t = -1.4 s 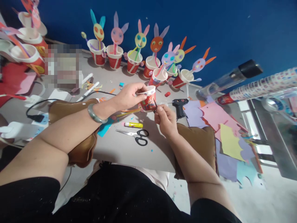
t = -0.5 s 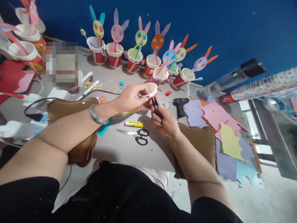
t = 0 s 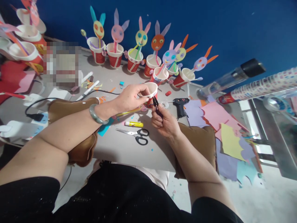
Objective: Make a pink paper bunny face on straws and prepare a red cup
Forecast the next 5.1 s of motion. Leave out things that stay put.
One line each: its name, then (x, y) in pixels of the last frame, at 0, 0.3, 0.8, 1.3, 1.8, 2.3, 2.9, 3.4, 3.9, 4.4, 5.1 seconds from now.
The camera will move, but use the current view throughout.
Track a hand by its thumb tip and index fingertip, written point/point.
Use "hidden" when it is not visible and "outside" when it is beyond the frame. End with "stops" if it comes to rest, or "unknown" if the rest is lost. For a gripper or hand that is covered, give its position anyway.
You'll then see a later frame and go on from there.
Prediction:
red paper cup: (149, 95) (150, 96) (150, 97) (150, 98) (147, 101) (145, 110) (145, 110) (141, 113) (139, 114) (141, 114) (144, 114)
small black thread snips: (156, 107) (156, 107) (156, 107) (156, 106) (163, 103) (161, 106) (161, 107) (157, 109) (155, 110) (154, 111) (164, 105)
right hand: (157, 100)/(152, 110) (158, 102)/(152, 110) (158, 103)/(153, 111) (158, 103)/(153, 111) (159, 106)/(160, 108) (156, 109)/(158, 108) (156, 109)/(158, 108) (154, 111)/(155, 110) (153, 113)/(154, 111) (152, 114)/(153, 113) (157, 110)/(157, 111)

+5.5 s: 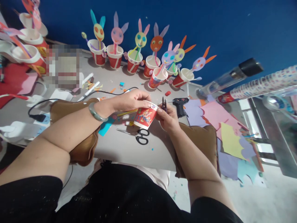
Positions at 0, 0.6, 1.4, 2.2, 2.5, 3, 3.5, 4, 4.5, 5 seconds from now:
red paper cup: (146, 115) (150, 112) (147, 114) (149, 115) (147, 110) (151, 99) (155, 99) (155, 99) (155, 101) (160, 100)
small black thread snips: (164, 105) (166, 101) (157, 104) (156, 102) (163, 105) (160, 113) (161, 115) (163, 115) (162, 117) (179, 104)
left hand: (154, 106)/(148, 108) (156, 101)/(149, 103) (157, 104)/(149, 105) (157, 104)/(151, 107) (152, 101)/(155, 100) (155, 110)/(153, 93) (154, 110)/(162, 88) (157, 110)/(159, 95) (155, 112)/(163, 92) (153, 116)/(166, 90)
right hand: (157, 109)/(158, 111) (157, 106)/(160, 110) (149, 110)/(150, 112) (151, 109)/(152, 109) (156, 109)/(156, 109) (155, 114)/(153, 110) (157, 114)/(153, 109) (157, 113)/(154, 108) (156, 115)/(154, 111) (167, 104)/(169, 105)

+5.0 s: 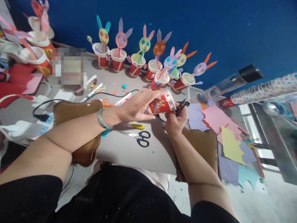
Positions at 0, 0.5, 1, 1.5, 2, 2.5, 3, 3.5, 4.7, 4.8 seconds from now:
red paper cup: (161, 103) (163, 105) (160, 107) (157, 107) (157, 106) (156, 107) (154, 114) (157, 112) (156, 112) (155, 110)
small black thread snips: (180, 107) (182, 106) (180, 108) (173, 115) (173, 117) (171, 116) (172, 119) (179, 106) (178, 104) (175, 107)
left hand: (155, 119)/(168, 93) (155, 117)/(168, 97) (155, 117)/(165, 104) (155, 124)/(162, 103) (159, 117)/(156, 102) (160, 116)/(155, 104) (158, 118)/(156, 109) (164, 117)/(162, 107) (159, 119)/(156, 108) (160, 117)/(155, 105)
right hand: (169, 107)/(170, 108) (167, 107)/(171, 108) (167, 109)/(167, 110) (165, 112)/(161, 109) (162, 111)/(161, 107) (162, 113)/(163, 108) (164, 115)/(163, 116) (166, 105)/(165, 105) (170, 104)/(163, 107) (164, 107)/(163, 108)

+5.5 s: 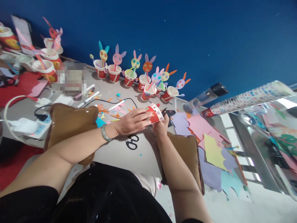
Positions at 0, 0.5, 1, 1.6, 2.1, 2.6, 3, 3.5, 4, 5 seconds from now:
red paper cup: (153, 115) (152, 117) (151, 117) (152, 115) (145, 111) stops
small black thread snips: (164, 112) (164, 112) (164, 112) (166, 112) (150, 120) (158, 119) (157, 119) (155, 121) stops
left hand: (146, 126)/(150, 123) (143, 129)/(149, 132) (143, 128)/(149, 130) (147, 133)/(148, 123) (146, 119)/(142, 106) (145, 119)/(144, 108) (145, 120)/(144, 109) (144, 122)/(144, 108) (143, 122)/(143, 107) (143, 122)/(143, 105)
right hand: (151, 114)/(154, 113) (152, 114)/(157, 116) (151, 114)/(157, 116) (154, 113)/(157, 115) (146, 119)/(146, 114) (153, 113)/(153, 110) (153, 113)/(152, 111) (150, 115)/(150, 112) (151, 115)/(154, 111) (150, 115)/(152, 112)

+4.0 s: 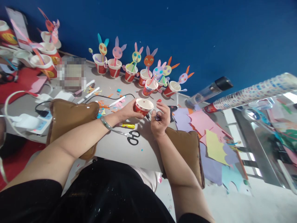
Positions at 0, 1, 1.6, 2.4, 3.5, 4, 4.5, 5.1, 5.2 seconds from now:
small black thread snips: (158, 117) (157, 117) (154, 117) (153, 114) (149, 109) (147, 110) stops
left hand: (145, 118)/(144, 102) (145, 118)/(144, 100) (146, 117)/(144, 101) (144, 115)/(142, 102) (139, 101)/(140, 103) stops
right hand: (153, 111)/(156, 106) (152, 111)/(154, 108) (148, 113)/(150, 111) (148, 112)/(150, 105) (147, 110)/(147, 111) (145, 110)/(145, 113) stops

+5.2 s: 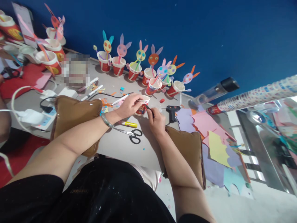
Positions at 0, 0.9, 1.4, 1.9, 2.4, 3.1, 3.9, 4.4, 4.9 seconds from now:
red paper cup: (142, 105) (142, 101) (143, 101) (142, 102) (142, 102) (142, 102) (145, 97) (143, 101) (142, 105)
left hand: (143, 102)/(143, 104) (144, 104)/(144, 106) (144, 105)/(144, 106) (147, 107)/(145, 107) (144, 106)/(146, 106) (144, 106)/(146, 106) (147, 105)/(143, 100) (142, 103)/(142, 103) (144, 104)/(143, 105)

